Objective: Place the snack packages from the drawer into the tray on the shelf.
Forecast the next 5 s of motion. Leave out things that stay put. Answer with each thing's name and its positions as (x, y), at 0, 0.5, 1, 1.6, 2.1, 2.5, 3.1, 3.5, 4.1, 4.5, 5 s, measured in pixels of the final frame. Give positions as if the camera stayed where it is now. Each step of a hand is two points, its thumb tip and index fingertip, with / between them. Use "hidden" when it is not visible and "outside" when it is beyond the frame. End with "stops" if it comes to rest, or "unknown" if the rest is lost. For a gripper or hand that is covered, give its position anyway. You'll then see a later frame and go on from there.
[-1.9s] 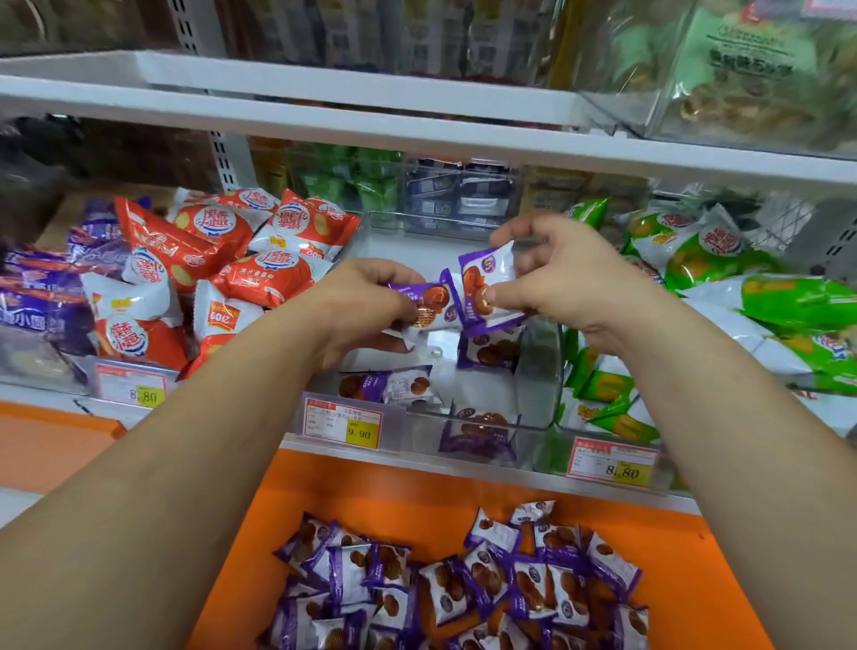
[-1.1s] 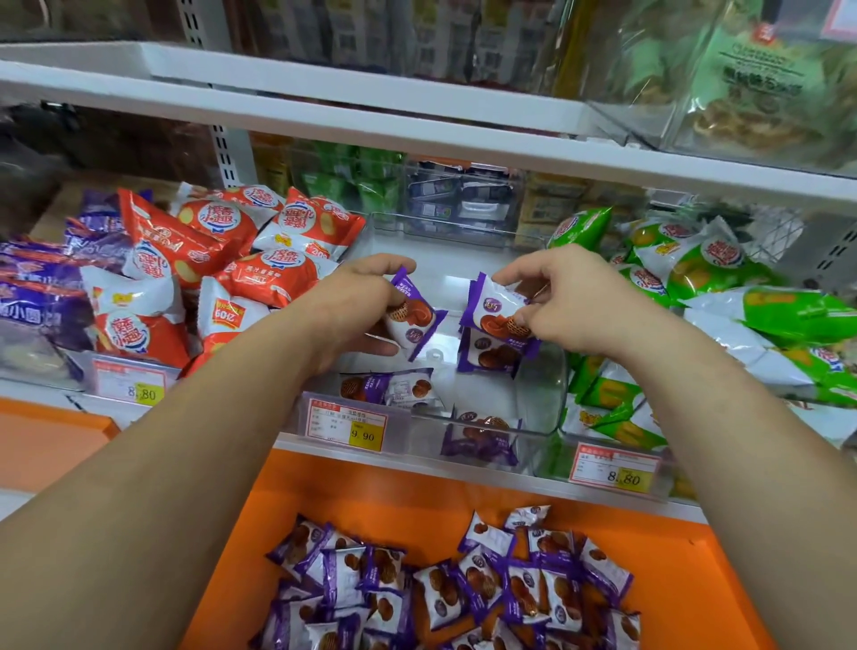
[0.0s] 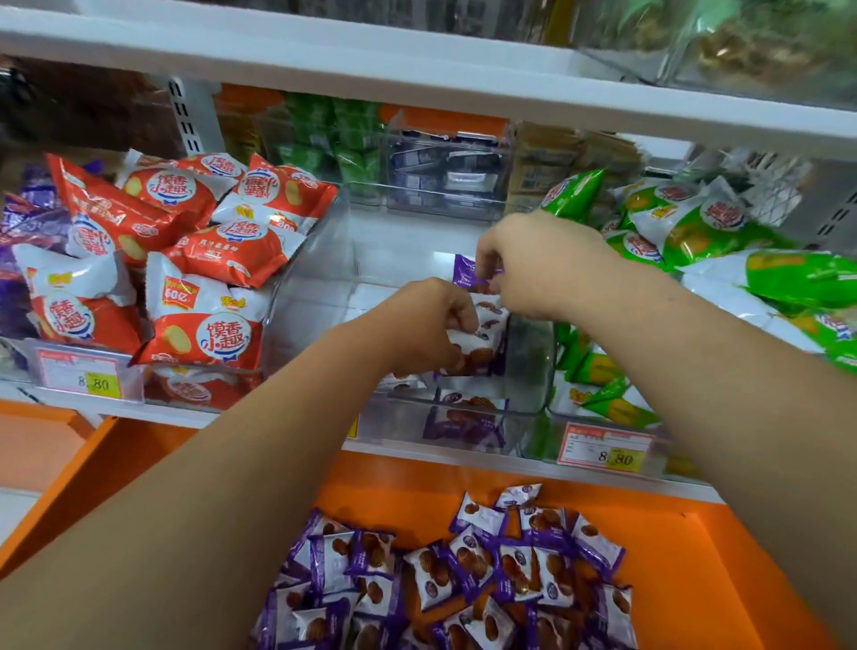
purple and white snack packet: (404, 382) (398, 374) (393, 366) (394, 324) (408, 283) (429, 292) (421, 301) (411, 319) (394, 342) (416, 358) (462, 364)
purple and white snack packet: (466, 418) (466, 418) (466, 418) (467, 423) (470, 298) (499, 287) (480, 298) (475, 302) (465, 353) (462, 366) hidden
left hand: (456, 361)/(472, 335) (456, 371)/(462, 340) (395, 384)/(392, 347) (403, 358)/(387, 328) (411, 304)/(416, 294) (420, 291)/(427, 288) (415, 300)/(422, 290) (398, 282)/(392, 299) (396, 294)/(391, 305) (415, 320)/(422, 314) (430, 359)/(420, 355)
right hand: (498, 277)/(478, 280) (488, 307)/(487, 307) (451, 393)/(443, 384) (454, 415)/(451, 389) (450, 329)/(449, 265) (484, 280)/(469, 254) (473, 298)/(459, 250) (472, 308)/(470, 266) (478, 349)/(470, 339) (483, 348)/(475, 350) (476, 378)/(509, 351)

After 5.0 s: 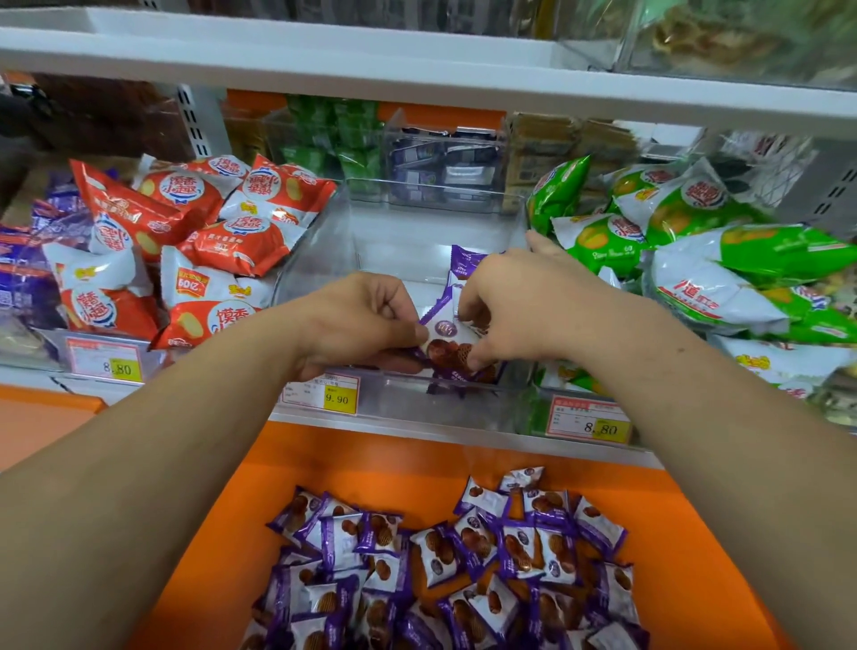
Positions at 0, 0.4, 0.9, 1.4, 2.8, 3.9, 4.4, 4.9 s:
purple and white snack packet: (450, 340) (461, 382) (464, 394) stops
purple and white snack packet: hidden hidden hidden (373, 360) (448, 346) (429, 312) (415, 250) (419, 266)
left hand: (423, 340)/(413, 336) (447, 374)/(450, 357) (459, 372)/(453, 367) (376, 364)/(363, 343) (451, 334)/(464, 315) (421, 302)/(431, 291) (380, 283)/(386, 275) (389, 285)/(403, 286)
right hand: (467, 356)/(497, 330) (468, 349)/(469, 347) (482, 360)/(489, 336) (444, 361)/(465, 330) (533, 258)/(491, 245) (418, 328)/(431, 298) (415, 249)/(428, 237) (432, 257)/(431, 245)

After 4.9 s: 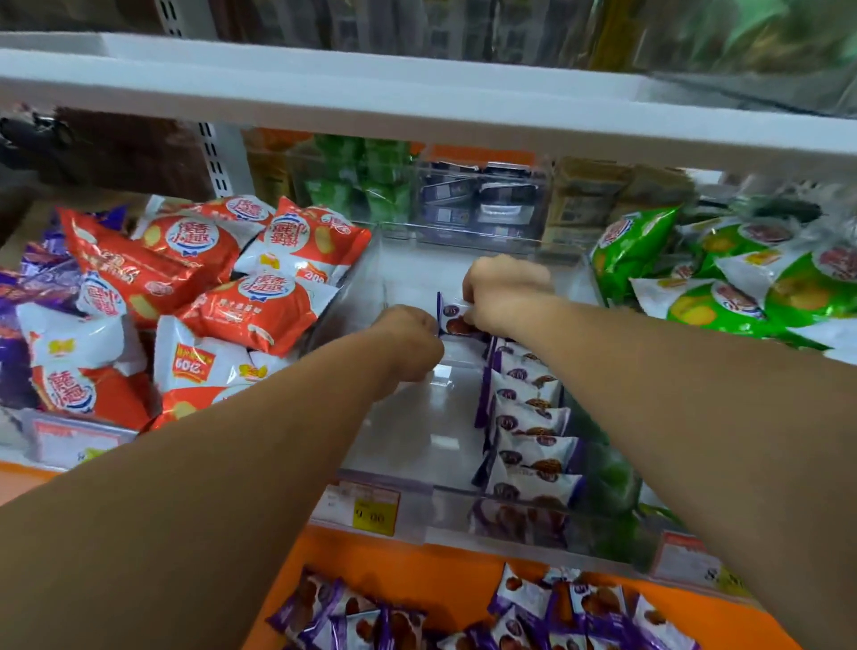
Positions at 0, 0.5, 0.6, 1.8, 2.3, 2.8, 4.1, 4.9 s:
left hand: (427, 346)/(441, 345) (439, 344)/(461, 317) (443, 344)/(455, 319) outside outside outside (456, 420)/(419, 400) (424, 339)/(418, 337)
right hand: (474, 309)/(472, 295) (481, 304)/(477, 297) (473, 298)/(480, 289) outside outside outside (454, 270)/(479, 263) (428, 328)/(422, 338)

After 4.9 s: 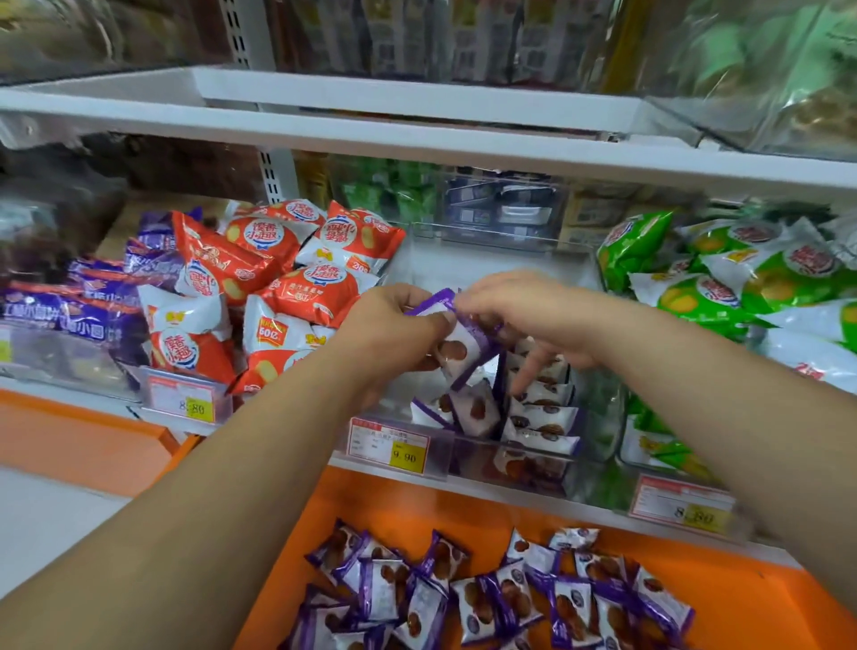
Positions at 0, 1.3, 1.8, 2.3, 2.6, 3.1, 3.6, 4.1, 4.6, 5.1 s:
purple and white snack packet: hidden (502, 294) (494, 304) (506, 290) (499, 288) (471, 297) (472, 308) hidden hidden hidden
purple and white snack packet: (457, 339) (458, 329) (461, 323) (465, 300) (450, 305) (455, 335) (464, 341) (467, 332) (466, 283) (477, 329)
left hand: (450, 320)/(444, 319) (462, 327)/(454, 334) (468, 346)/(473, 309) (465, 307)/(443, 285) (465, 318)/(446, 284) (458, 350)/(456, 339) (471, 354)/(446, 325) (458, 336)/(454, 308) (469, 318)/(464, 297) (483, 357)/(469, 334)
right hand: (453, 311)/(448, 319) (506, 295)/(520, 272) (494, 307)/(491, 292) (501, 301)/(501, 284) (491, 300)/(503, 273) (475, 301)/(473, 278) (491, 327)/(482, 314) (493, 307)/(468, 302) (473, 309)/(475, 291) (482, 345)/(490, 330)

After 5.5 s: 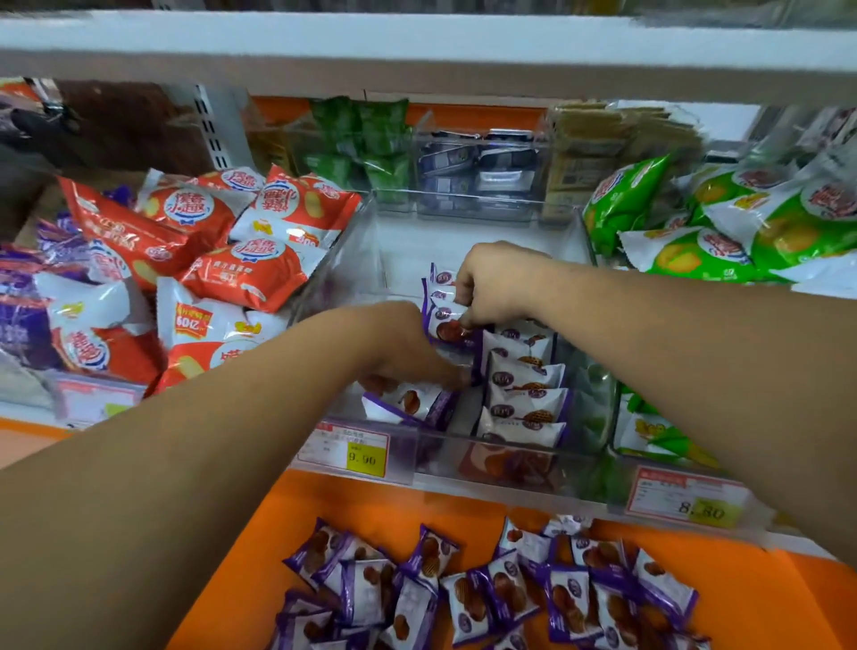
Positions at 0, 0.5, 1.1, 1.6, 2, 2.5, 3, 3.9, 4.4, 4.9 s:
purple and white snack packet: (449, 324) hidden hidden hidden hidden hidden hidden hidden hidden (451, 307)
purple and white snack packet: (423, 401) (445, 328) (457, 310) (454, 287) (465, 299) (425, 306) hidden hidden hidden (449, 322)
purple and white snack packet: (390, 413) (390, 413) (390, 413) (390, 413) (439, 396) (405, 367) (434, 350) (450, 344) (447, 357) (447, 357)
left hand: (466, 382)/(416, 374) (408, 342)/(419, 347) (433, 290)/(451, 298) (448, 323)/(436, 300) (446, 432)/(436, 367) (416, 371)/(412, 351) (433, 363)/(431, 339) (438, 359)/(432, 335) (402, 338)/(408, 307) outside
right hand: (460, 322)/(464, 309) (467, 296)/(448, 283) (450, 288)/(456, 284) (450, 298)/(461, 272) (454, 299)/(468, 265) (423, 326)/(426, 303) (472, 329)/(437, 322) (449, 382)/(454, 323) (451, 360)/(445, 299) outside

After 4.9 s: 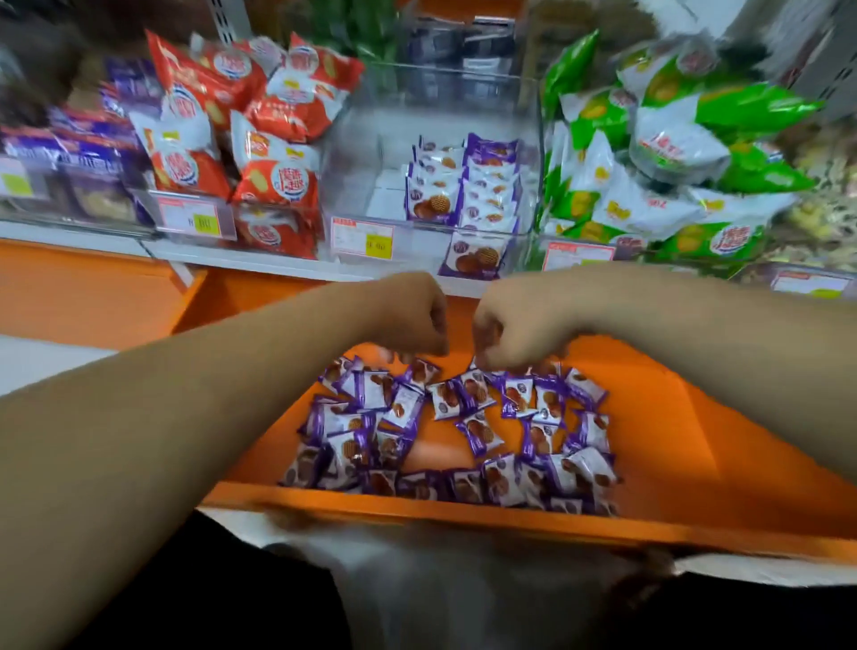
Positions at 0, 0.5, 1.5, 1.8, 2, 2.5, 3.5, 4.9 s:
bunch of purple and white snack packets: hidden (402, 401) (418, 406) (421, 407) (422, 395) (412, 341) (422, 182) (398, 132)
bunch of purple and white snack packets: hidden (454, 393) (454, 392) (452, 401) (450, 399) (455, 361) (475, 142) (456, 115)
left hand: (447, 347)/(435, 345) (404, 398)/(403, 366) (421, 419)/(406, 382) (422, 419)/(415, 390) (426, 406)/(420, 380) (417, 364)/(409, 338) (405, 199)/(389, 178) (421, 163)/(395, 115)
right hand: (484, 357)/(496, 361) (457, 426)/(466, 401) (460, 404)/(453, 374) (460, 412)/(454, 385) (453, 412)/(448, 382) (460, 395)/(457, 357) (460, 155)/(485, 126) (438, 143)/(452, 103)

